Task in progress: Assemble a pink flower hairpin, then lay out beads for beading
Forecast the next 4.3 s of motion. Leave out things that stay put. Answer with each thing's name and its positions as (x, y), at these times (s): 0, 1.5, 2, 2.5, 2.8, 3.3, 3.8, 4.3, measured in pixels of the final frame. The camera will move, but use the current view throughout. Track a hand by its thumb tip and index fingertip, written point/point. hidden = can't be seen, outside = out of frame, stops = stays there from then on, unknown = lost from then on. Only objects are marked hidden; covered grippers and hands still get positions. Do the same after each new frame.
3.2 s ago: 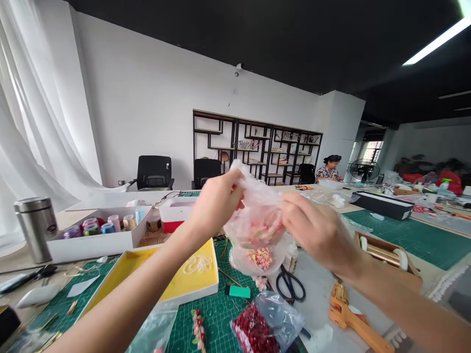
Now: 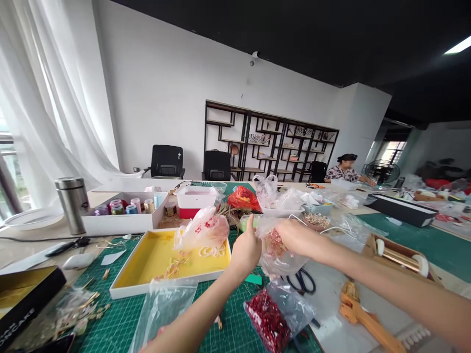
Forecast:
large translucent plastic bag: (283, 251) (280, 266) stops
bunch of small pink flowers: (274, 243) (195, 241) (180, 265) (185, 264) stops
zip bag of coral-pink beads: (162, 319) (131, 338) (152, 347) (134, 351) (133, 352) outside (186, 349) (180, 341)
left hand: (256, 243)/(251, 216) (175, 329)/(196, 310) (133, 349)/(128, 315) (112, 350)/(94, 328) (107, 348)/(83, 325) (132, 322)/(134, 309) (173, 325)/(180, 319) (155, 349)/(168, 335)
right hand: (274, 241)/(279, 242) (203, 234)/(209, 235) (199, 270)/(197, 263) (218, 339)/(203, 352) (213, 337)/outside (212, 268)/(206, 271) (199, 342)/(193, 334) (199, 309)/(185, 320)

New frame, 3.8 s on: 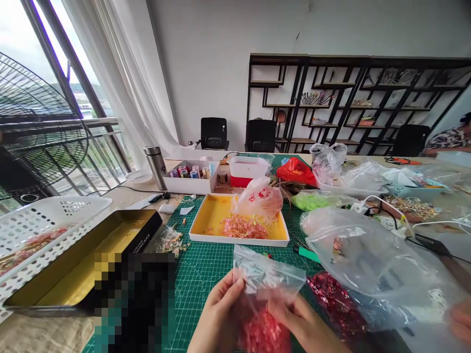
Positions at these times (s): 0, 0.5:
zip bag of coral-pink beads: (265, 309) (256, 296)
left hand: (248, 281)/(251, 277) (232, 291)/(238, 282)
right hand: (270, 301)/(258, 288) (266, 272)/(252, 276)

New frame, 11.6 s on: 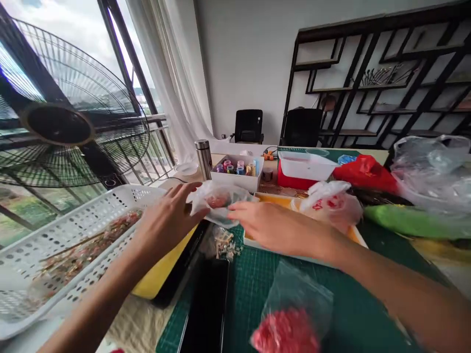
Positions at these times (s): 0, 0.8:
large translucent plastic bag: (217, 201) (230, 215)
zip bag of coral-pink beads: (291, 319) outside
left hand: (206, 211)/(203, 193) outside/(282, 312)
right hand: (244, 226)/(229, 227) outside

